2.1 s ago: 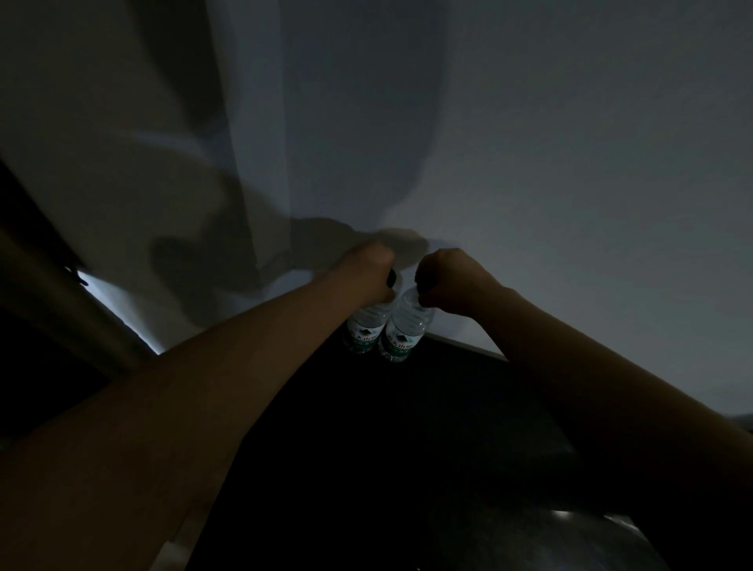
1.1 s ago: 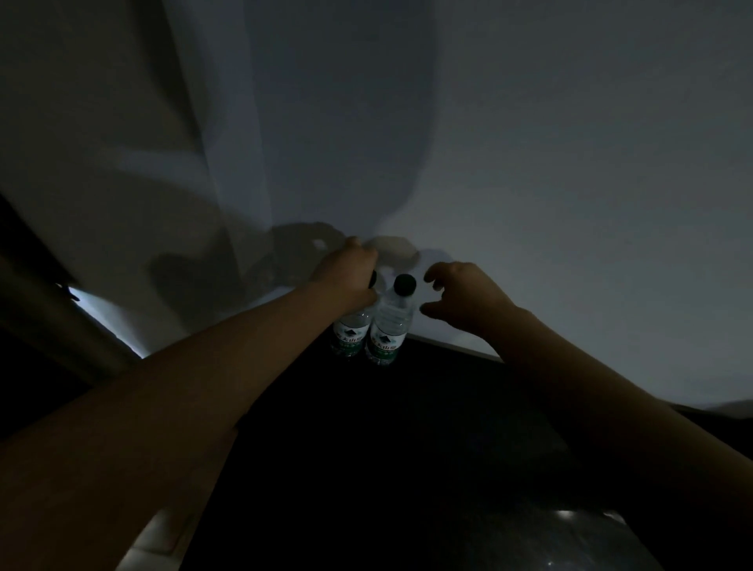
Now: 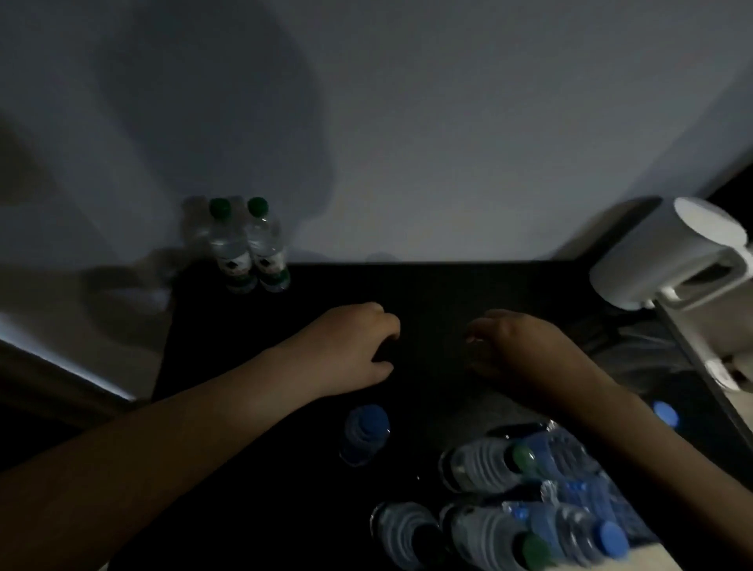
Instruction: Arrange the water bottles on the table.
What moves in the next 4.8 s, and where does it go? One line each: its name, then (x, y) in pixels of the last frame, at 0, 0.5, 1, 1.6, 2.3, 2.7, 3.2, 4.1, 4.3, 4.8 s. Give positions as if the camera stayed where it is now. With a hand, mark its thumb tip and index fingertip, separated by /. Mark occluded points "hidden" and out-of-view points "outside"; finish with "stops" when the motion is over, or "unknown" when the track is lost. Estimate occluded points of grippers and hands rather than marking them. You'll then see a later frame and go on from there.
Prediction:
green-capped water bottle: (486, 465) (486, 465) (499, 472) (494, 474) (458, 426) (428, 332) (344, 268) (310, 242) (306, 245) (304, 247)
green-capped water bottle: (494, 538) (494, 538) (494, 538) (495, 541) (506, 499) (498, 382) (423, 286) (375, 264) (373, 268) (363, 268)
left hand: (397, 363)/(400, 334) (511, 455)/(518, 425) (532, 478)/(537, 453) (523, 485)/(525, 464) (493, 430)/(496, 410) (446, 319)/(446, 302) (357, 236)/(350, 219) (309, 224)/(314, 210) (304, 230)/(310, 218) (303, 229)/(310, 218)
right hand: (461, 361)/(454, 332) (570, 467)/(559, 423) (583, 531)/(570, 479) (524, 560)/(519, 516) (533, 505)/(531, 465) (522, 365)/(535, 350) (436, 246)/(459, 241) (374, 230)/(385, 221) (371, 234)/(380, 226) (360, 236)/(368, 227)

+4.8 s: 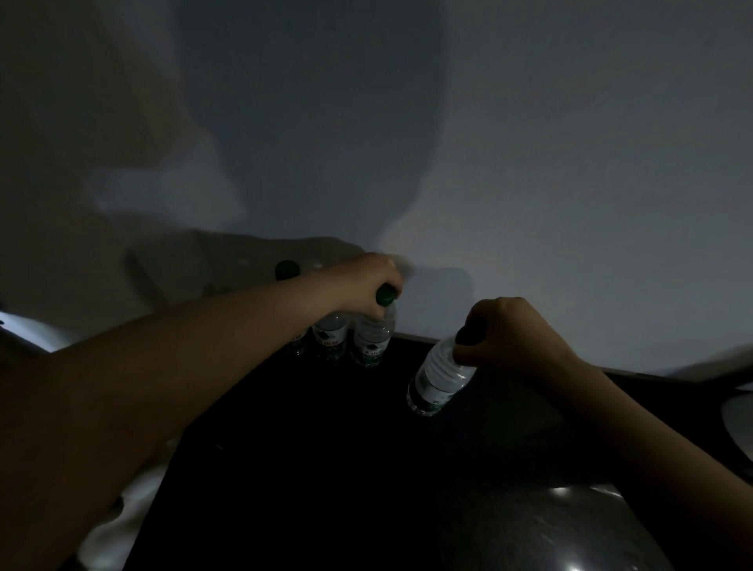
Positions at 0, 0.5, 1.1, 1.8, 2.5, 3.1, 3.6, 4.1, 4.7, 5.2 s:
green-capped water bottle: (374, 328) (373, 327) (373, 328) (374, 329) (389, 339) stops
green-capped water bottle: (442, 373) (424, 340) (421, 333) (416, 337) (424, 345) stops
left hand: (379, 314)/(389, 300) (381, 311)/(385, 299) (384, 310)/(388, 300) (384, 309)/(389, 300) (383, 317)/(385, 302) outside outside outside outside outside
right hand: (454, 347)/(465, 333) (424, 309)/(456, 305) (421, 297)/(449, 301) (417, 305)/(454, 302) (508, 421)/(506, 390) outside outside outside outside outside

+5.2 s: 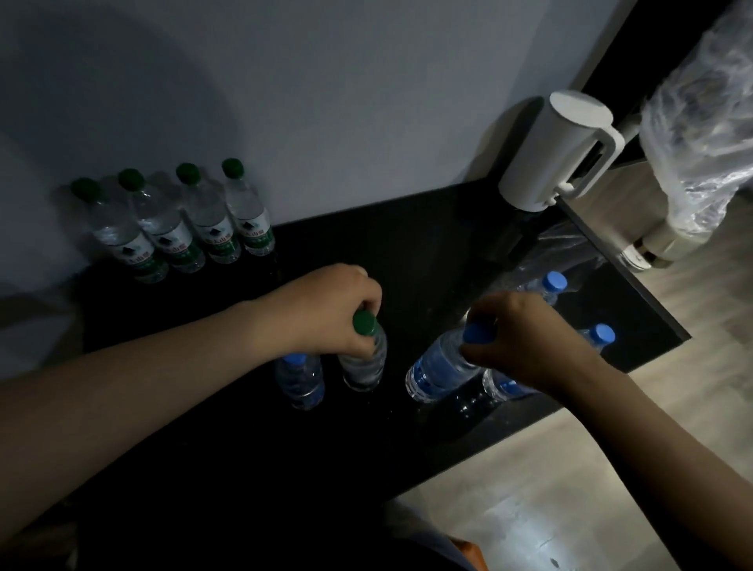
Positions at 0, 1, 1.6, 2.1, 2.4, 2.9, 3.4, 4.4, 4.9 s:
green-capped water bottle: (364, 351) (306, 212) (297, 195) (288, 200) (288, 200) (287, 197) stops
blue-capped water bottle: (446, 364) (400, 240) (375, 221) (369, 219) (367, 221) (357, 215) (342, 192) (323, 191) (322, 192)
left hand: (373, 347)/(370, 327) (307, 186)/(303, 169) (291, 172)/(293, 159) (284, 179)/(287, 167) (283, 180)/(288, 167) (281, 175)/(286, 164) (285, 173)/(289, 159) (282, 166)/(288, 161) (282, 167)/(291, 159)
right hand: (464, 342)/(465, 320) (401, 212)/(399, 194) (373, 195)/(371, 182) (366, 192)/(363, 180) (363, 194)/(359, 181) (356, 183)/(350, 172) (340, 157)/(334, 145) (318, 153)/(310, 145) (316, 155)/(306, 142)

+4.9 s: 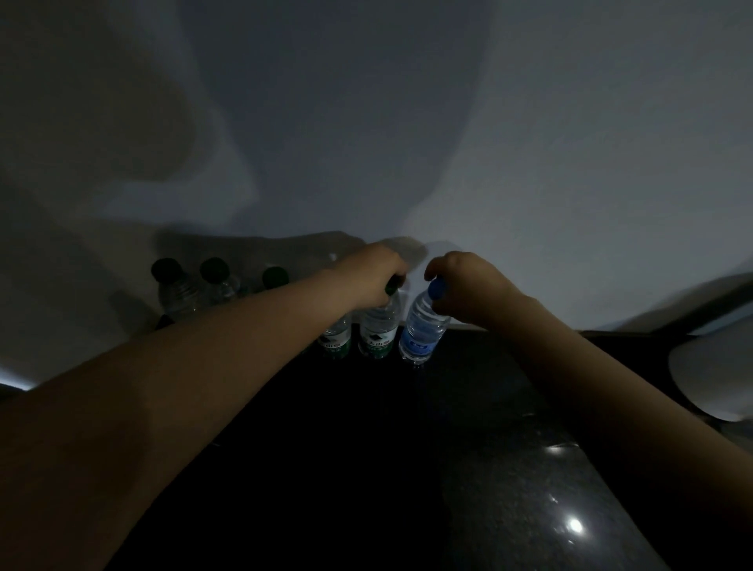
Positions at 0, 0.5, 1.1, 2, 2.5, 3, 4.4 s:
green-capped water bottle: (379, 321) (388, 334) stops
blue-capped water bottle: (425, 323) (434, 335) stops
blue-capped water bottle: outside outside outside outside outside outside (483, 324)
blue-capped water bottle: hidden hidden outside outside outside outside (598, 454)
left hand: (385, 294)/(400, 284) (395, 304)/(409, 289) outside/(484, 531) outside outside outside (524, 305)/(515, 290)
right hand: (432, 294)/(426, 269) (493, 369)/(493, 353) outside outside outside outside (635, 439)/(639, 416)

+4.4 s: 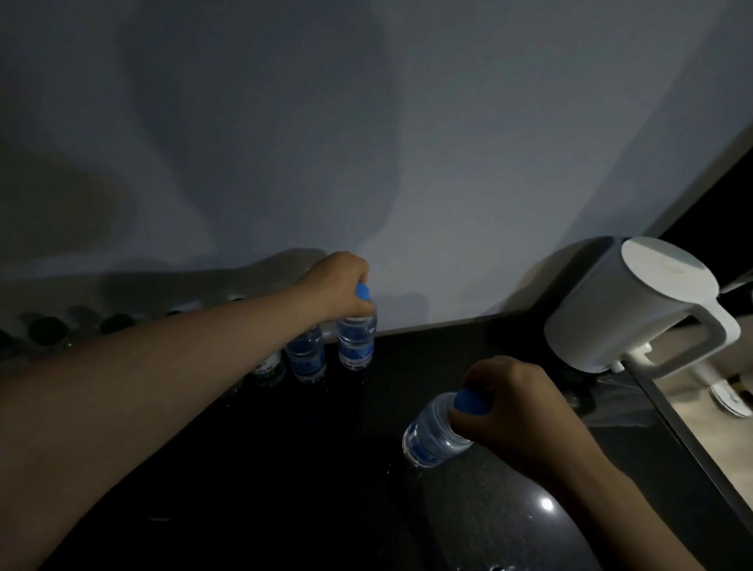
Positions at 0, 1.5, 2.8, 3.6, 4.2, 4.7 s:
blue-capped water bottle: (440, 430) (417, 351) (387, 327) stops
left hand: (369, 306)/(359, 294) (355, 308)/(346, 298) (355, 310)/(346, 299) (353, 307)/(344, 300) (349, 320)/(349, 293) (306, 527)/(316, 467)
right hand: (446, 409)/(451, 387) (416, 318)/(429, 304) (379, 291)/(399, 284) (405, 319)/(418, 303) (426, 404)/(418, 376) (375, 535)/(369, 493)

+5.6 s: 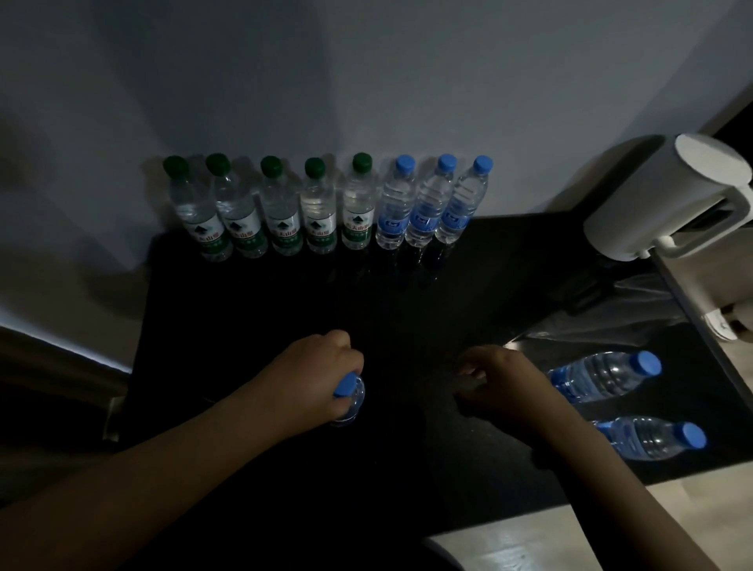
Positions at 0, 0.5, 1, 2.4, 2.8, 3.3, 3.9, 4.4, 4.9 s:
blue-capped water bottle: (602, 377) (602, 377) (618, 378) (545, 206) (519, 191) (507, 186) (512, 192) stops
blue-capped water bottle: (347, 398) (404, 378) (504, 350) (493, 265) (476, 252) (465, 242) (493, 214) (549, 199) (558, 185)
left hand: (359, 395)/(363, 379) (409, 371)/(420, 358) (510, 344)/(520, 330) (491, 259)/(503, 249) (475, 246)/(486, 234) (468, 236)/(475, 223) (497, 200)/(505, 189) (554, 183)/(565, 176) (563, 170)/(575, 169)
right hand: (456, 386)/(450, 364) (549, 371)/(544, 355) (629, 359)/(640, 333) (551, 182)/(553, 170) (524, 168)/(524, 157) (514, 163)/(513, 153) (546, 215)/(555, 193) (576, 255)/(586, 235) (574, 251)/(584, 234)

